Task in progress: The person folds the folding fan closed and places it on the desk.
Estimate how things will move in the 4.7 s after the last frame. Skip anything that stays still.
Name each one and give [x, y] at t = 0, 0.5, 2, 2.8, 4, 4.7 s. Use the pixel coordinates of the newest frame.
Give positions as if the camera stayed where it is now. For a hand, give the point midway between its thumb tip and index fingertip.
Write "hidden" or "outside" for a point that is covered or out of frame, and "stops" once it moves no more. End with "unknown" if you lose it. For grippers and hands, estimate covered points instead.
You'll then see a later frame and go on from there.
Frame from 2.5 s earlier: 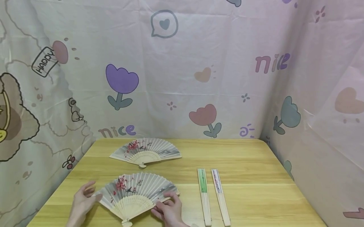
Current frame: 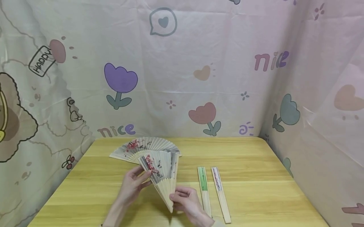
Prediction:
folding fan with red blossoms: [163, 178] [166, 181] [168, 184] [169, 184] [171, 186] [172, 186]
left hand: [146, 169] [153, 169] [160, 170] [162, 169] stops
right hand: [166, 196] [165, 199] [165, 201] [167, 204] [169, 205] [169, 206]

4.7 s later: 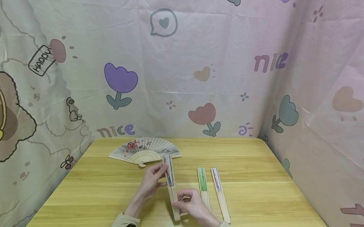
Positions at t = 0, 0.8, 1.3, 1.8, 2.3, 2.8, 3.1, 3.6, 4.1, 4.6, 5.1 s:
folding fan with red blossoms: [172, 187] [173, 187] [174, 189] [175, 189] [175, 190] [175, 188] [176, 189] [177, 187] [178, 186] [178, 187] [180, 188]
left hand: [164, 169] [165, 168] [168, 168] [169, 167] [169, 168] [168, 165] [169, 168] [169, 165] [171, 167] [172, 168] [173, 170]
right hand: [169, 206] [170, 207] [169, 201] [169, 199] [170, 203] [170, 206] [172, 208] [171, 197] [173, 194] stops

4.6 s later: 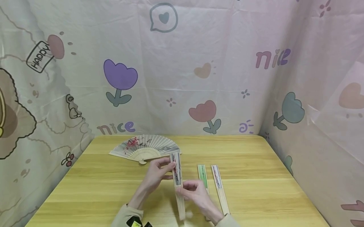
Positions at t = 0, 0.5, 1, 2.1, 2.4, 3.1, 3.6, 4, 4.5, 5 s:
folding fan with red blossoms: [179, 185] [182, 187] [180, 186] [184, 191] [184, 192] [186, 194] [190, 192] stops
left hand: [172, 166] [173, 168] [171, 165] [179, 172] [179, 173] [178, 179] [173, 176] [162, 168] [142, 163] [128, 162]
right hand: [173, 192] [173, 191] [174, 200] [183, 206] [184, 205] [184, 205] [183, 202] [182, 185] [174, 173] [165, 167]

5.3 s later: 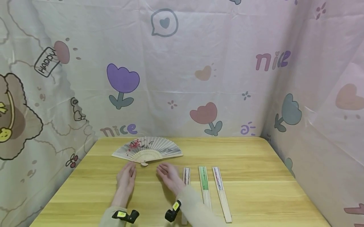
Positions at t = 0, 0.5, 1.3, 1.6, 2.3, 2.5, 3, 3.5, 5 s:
folding fan with red blossoms: [147, 149] [147, 149] [148, 150] [147, 149] [148, 148] [151, 148] [157, 155] [164, 169] [171, 179]
left hand: [125, 164] [123, 165] [123, 165] [124, 162] [131, 160] [135, 159] [142, 161] [151, 163] [168, 164]
right hand: [158, 165] [153, 162] [150, 159] [152, 161] [152, 162] [153, 164] [157, 172] [160, 189] [166, 196]

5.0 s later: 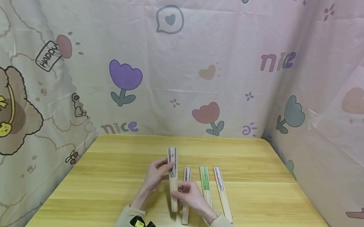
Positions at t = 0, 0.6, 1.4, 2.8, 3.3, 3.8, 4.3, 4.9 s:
folding fan with red blossoms: [173, 178] [174, 180] [174, 180] [173, 181] [169, 184] [167, 188] [167, 190] [167, 193]
left hand: [169, 163] [170, 164] [171, 165] [169, 166] [166, 169] [165, 173] [165, 175] [163, 177]
right hand: [168, 195] [169, 198] [169, 198] [168, 198] [165, 201] [165, 203] [166, 200] [168, 201]

